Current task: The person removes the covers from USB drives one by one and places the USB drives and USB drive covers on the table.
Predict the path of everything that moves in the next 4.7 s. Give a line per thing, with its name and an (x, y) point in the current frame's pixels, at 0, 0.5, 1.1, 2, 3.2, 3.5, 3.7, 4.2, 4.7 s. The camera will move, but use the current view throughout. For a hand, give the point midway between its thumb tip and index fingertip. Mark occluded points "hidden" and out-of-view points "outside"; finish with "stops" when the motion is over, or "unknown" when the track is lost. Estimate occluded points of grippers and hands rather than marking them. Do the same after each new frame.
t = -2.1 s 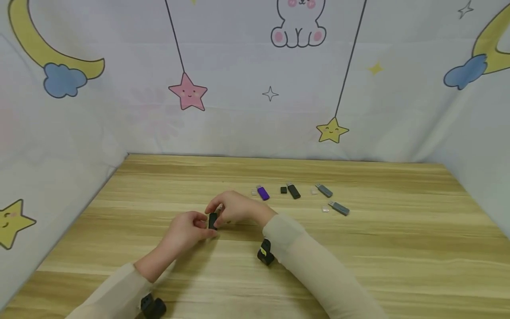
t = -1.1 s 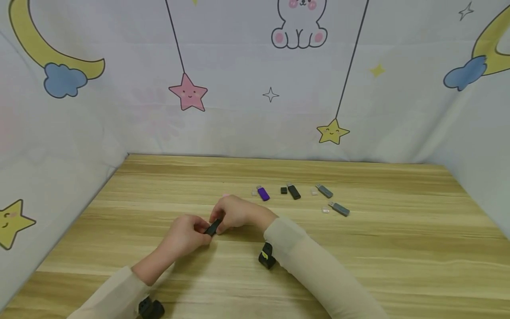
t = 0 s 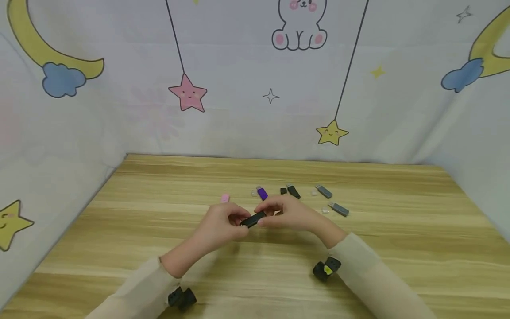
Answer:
black USB drive: (256, 218) (282, 208) (285, 198) (280, 207) (282, 221) (281, 223) (282, 225) (285, 231) (286, 232)
black USB cap: (245, 223) (272, 214) (275, 207) (279, 221) (272, 218) (271, 221) (272, 223) (275, 229) (276, 230)
left hand: (244, 224) (269, 214) (273, 207) (271, 206) (274, 220) (272, 224) (273, 226) (276, 231) (277, 230)
right hand: (253, 217) (271, 208) (272, 203) (272, 210) (273, 224) (271, 225) (273, 227) (275, 233) (277, 233)

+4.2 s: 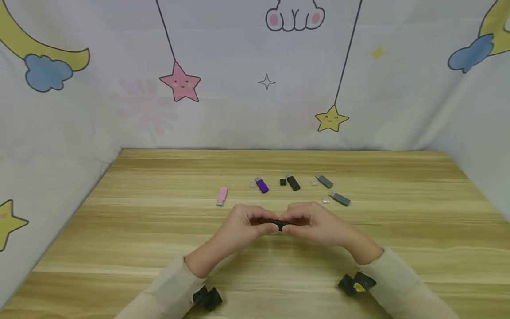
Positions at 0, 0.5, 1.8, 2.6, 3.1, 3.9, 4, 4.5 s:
black USB drive: (284, 224) (285, 225) (286, 228) (286, 225) (296, 206) (306, 190) (306, 191) (305, 198)
black USB cap: (274, 222) (275, 223) (276, 226) (273, 222) (271, 204) (284, 191) (285, 191) (289, 197)
left hand: (274, 224) (275, 223) (276, 225) (274, 220) (270, 205) (284, 193) stops
right hand: (274, 226) (275, 226) (275, 228) (277, 224) (288, 205) (297, 187) (298, 188) (298, 193)

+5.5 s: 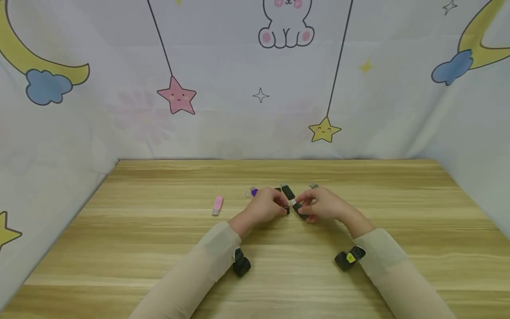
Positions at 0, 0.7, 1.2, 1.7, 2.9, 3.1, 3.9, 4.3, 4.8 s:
left hand: (282, 209) (282, 207) (282, 207) (282, 205) (257, 189) (242, 188) (213, 195) (212, 201) (211, 208)
right hand: (293, 205) (292, 207) (292, 207) (293, 207) (269, 192) (251, 188) (213, 192) (209, 197) (210, 202)

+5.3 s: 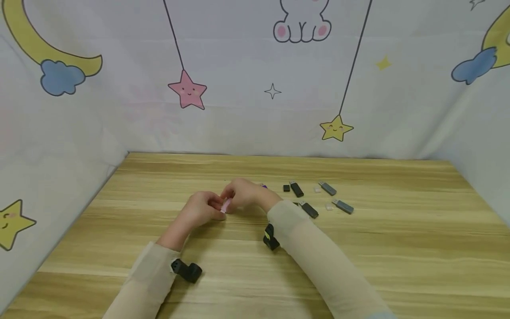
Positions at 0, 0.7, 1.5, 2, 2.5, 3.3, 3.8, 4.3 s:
pink USB drive: (226, 205) (228, 205) (253, 205) (278, 219) (288, 229) stops
clear USB cap: (223, 210) (223, 208) (241, 210) (265, 221) (276, 230) (279, 235) (278, 236) (275, 232)
left hand: (221, 209) (220, 206) (243, 207) (265, 221) (272, 229) (279, 234) (278, 235) (274, 231)
right hand: (220, 204) (224, 207) (242, 210) (264, 221) (274, 229) (275, 235) (275, 235) (274, 231)

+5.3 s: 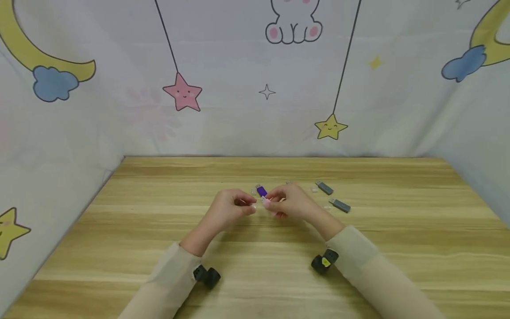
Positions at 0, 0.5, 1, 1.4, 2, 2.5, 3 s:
pink USB drive: (268, 203) (266, 210) stops
clear USB cap: (253, 206) (252, 207) (256, 224) (259, 237) (259, 239) (260, 235) (258, 226)
left hand: (252, 205) (249, 205) (250, 209) (253, 212) (257, 228) (257, 233) (254, 226)

